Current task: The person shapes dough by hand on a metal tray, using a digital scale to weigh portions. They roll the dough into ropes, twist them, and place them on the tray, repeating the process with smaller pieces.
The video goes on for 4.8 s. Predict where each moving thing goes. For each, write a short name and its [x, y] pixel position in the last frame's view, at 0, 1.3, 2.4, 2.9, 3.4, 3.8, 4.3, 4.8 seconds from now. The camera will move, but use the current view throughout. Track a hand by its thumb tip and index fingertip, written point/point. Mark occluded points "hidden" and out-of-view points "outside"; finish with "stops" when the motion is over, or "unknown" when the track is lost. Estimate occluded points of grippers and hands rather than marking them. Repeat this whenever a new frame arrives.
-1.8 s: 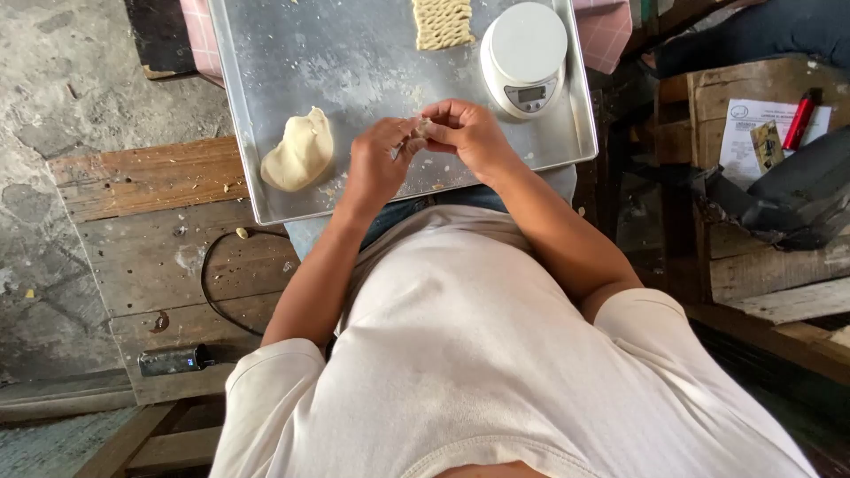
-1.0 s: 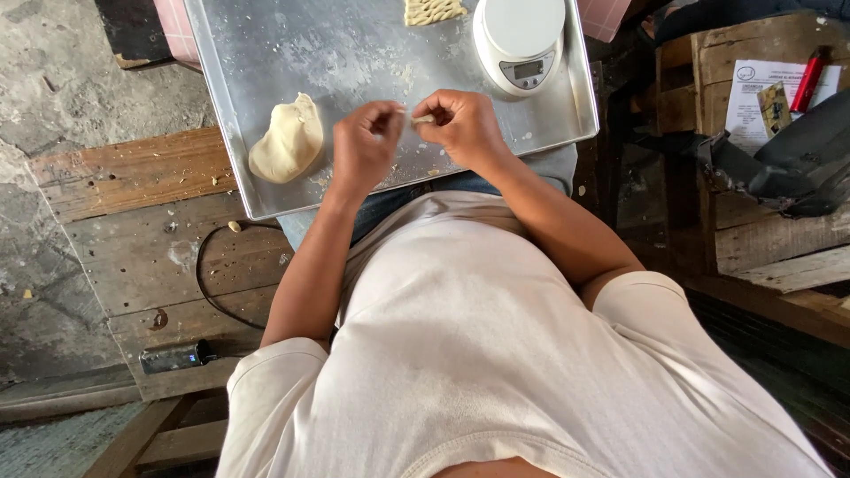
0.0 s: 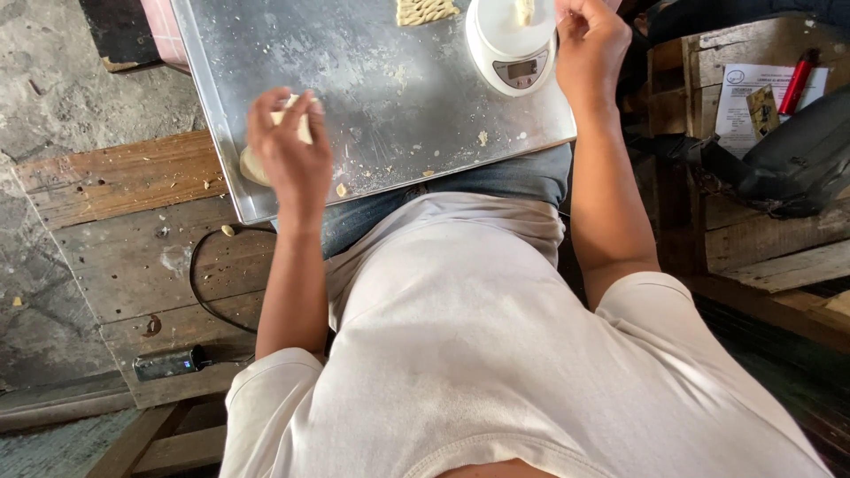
small piece of dough: [525, 11] [515, 14] [436, 108] [521, 12] [522, 19] stops
left hand: [313, 99]/[309, 94] [332, 100]/[310, 83] [428, 113]/[432, 111] [291, 108]/[294, 107] [285, 124]/[294, 108] stops
right hand: [568, 17]/[557, 14] [520, 13]/[526, 13] [437, 111]/[436, 103] [529, 13]/[531, 26] outside/[576, 10] outside/[581, 27] outside/[567, 21] [525, 22]/[528, 11]

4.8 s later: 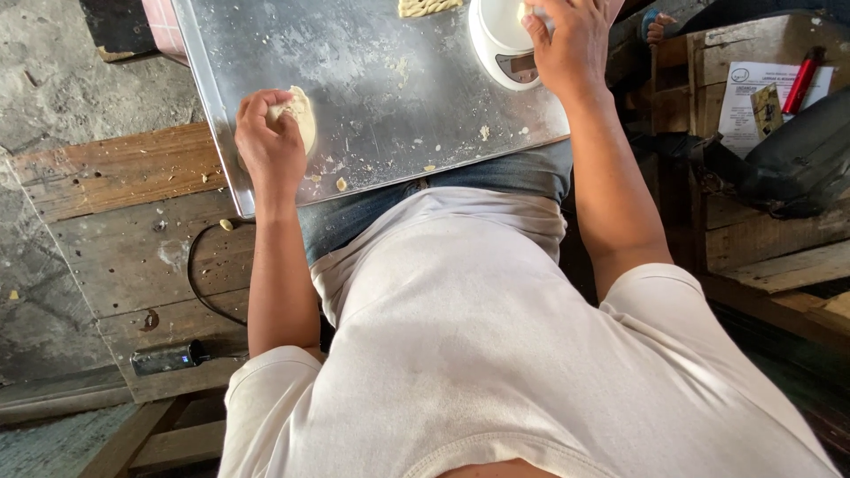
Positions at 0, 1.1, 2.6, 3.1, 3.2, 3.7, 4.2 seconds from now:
small piece of dough: [526, 12] outside [542, 7] [543, 5] [544, 4] [550, 2] [555, 10]
left hand: [279, 120]/[291, 102] [308, 117]/[290, 89] [315, 120]/[292, 92] stops
right hand: [528, 15]/[532, 4] outside [532, 7]/[552, 10] [534, 5]/[552, 11] [534, 3]/[555, 8] [536, 2]/[556, 10] [527, 8]/outside

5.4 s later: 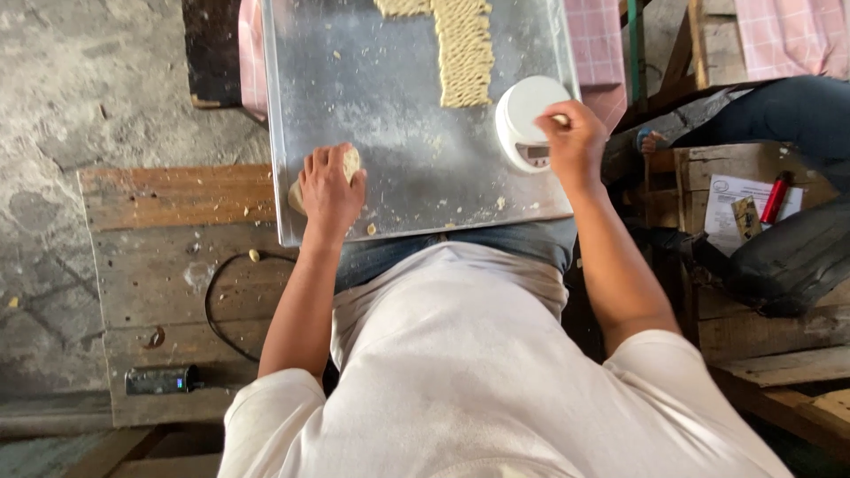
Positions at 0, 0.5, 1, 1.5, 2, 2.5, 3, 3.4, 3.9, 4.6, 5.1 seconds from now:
small piece of dough: [559, 119] hidden hidden hidden hidden hidden hidden hidden hidden [416, 144] [419, 144]
left hand: [362, 175]/[349, 151] [360, 171]/[350, 145] [353, 165]/[349, 147] [356, 171]/[349, 152] [355, 168]/[349, 151] [355, 170]/[349, 152] [355, 170]/[349, 151] [354, 171]/[348, 151] [357, 167]/[351, 146] [361, 155]/[330, 122] [417, 171]/[411, 131]
right hand: [538, 116]/[543, 114] [404, 165]/[410, 124] [369, 149]/[374, 87] [369, 154]/[377, 95] [393, 202]/[403, 144] [378, 177]/[376, 115] [359, 151]/[365, 96] [388, 198]/[387, 145] [384, 187]/[382, 132] [402, 101]/[401, 74] [419, 148]/[412, 114]

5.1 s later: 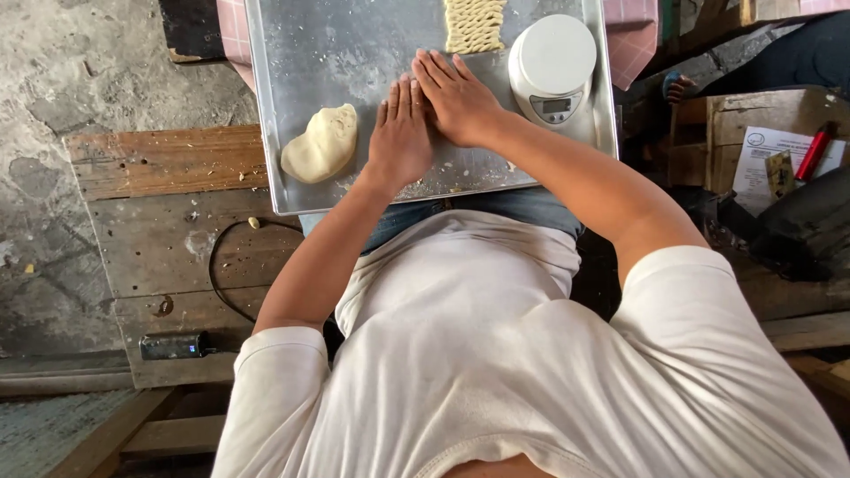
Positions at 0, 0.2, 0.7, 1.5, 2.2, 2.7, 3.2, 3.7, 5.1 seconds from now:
small piece of dough: [423, 98] [424, 97] [429, 104] [439, 98] [438, 109] [439, 109] [443, 108] [444, 118] [447, 115]
left hand: [422, 129]/[414, 83] [421, 142]/[419, 104] [416, 151]/[418, 113] [434, 132]/[430, 95] [440, 144]/[430, 108] [437, 139]/[426, 99] [438, 139]/[424, 99] [455, 149]/[443, 111] [462, 148]/[434, 108]
right hand: [423, 102]/[416, 62] [433, 147]/[431, 92] [440, 152]/[442, 103] [447, 129]/[447, 88] [448, 142]/[443, 102] [441, 137]/[447, 93] [453, 131]/[459, 89] [467, 148]/[449, 108] [461, 137]/[458, 104]

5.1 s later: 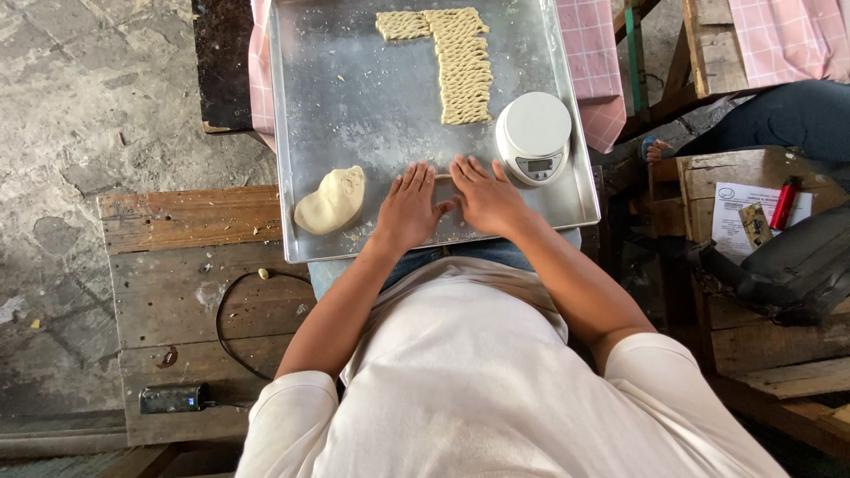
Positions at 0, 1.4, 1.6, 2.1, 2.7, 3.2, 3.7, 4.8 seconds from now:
left hand: [456, 204]/[431, 171] [454, 206]/[441, 176] [445, 200]/[439, 170] [442, 206]/[438, 173] [446, 205]/[435, 171] [441, 207]/[428, 171] [413, 195]/[404, 176] [442, 195]/[437, 178]
right hand: [456, 195]/[452, 167] [460, 210]/[442, 173] [459, 202]/[444, 169] [461, 205]/[450, 171] [453, 199]/[456, 165] [455, 211]/[467, 169] [478, 194]/[478, 171] [459, 187]/[455, 190]

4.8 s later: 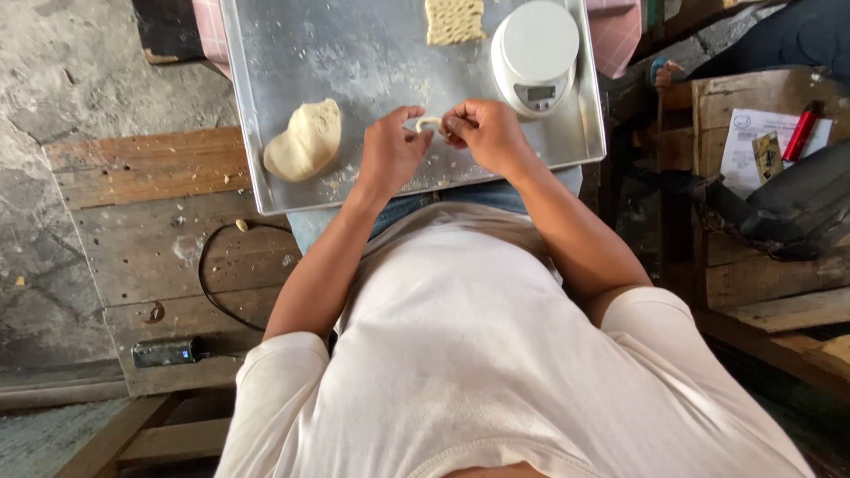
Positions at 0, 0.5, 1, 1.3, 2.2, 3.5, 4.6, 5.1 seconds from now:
small piece of dough: [426, 122] [425, 126] [429, 121] [433, 121] [445, 132] [437, 142] [432, 136] [434, 135]
left hand: [428, 131]/[422, 111] [431, 134]/[431, 118] [428, 139]/[434, 151] [431, 140]/[433, 142] [433, 121]/[432, 117] [417, 147]/[417, 135] [414, 139]/[412, 140] [414, 130]/[412, 135]
right hand: [448, 121]/[443, 125] [438, 136]/[435, 128] [438, 140]/[438, 134] [442, 132]/[443, 129] [458, 143]/[457, 136] [457, 137]/[452, 135] [450, 127]/[449, 137] [455, 137]/[454, 140]

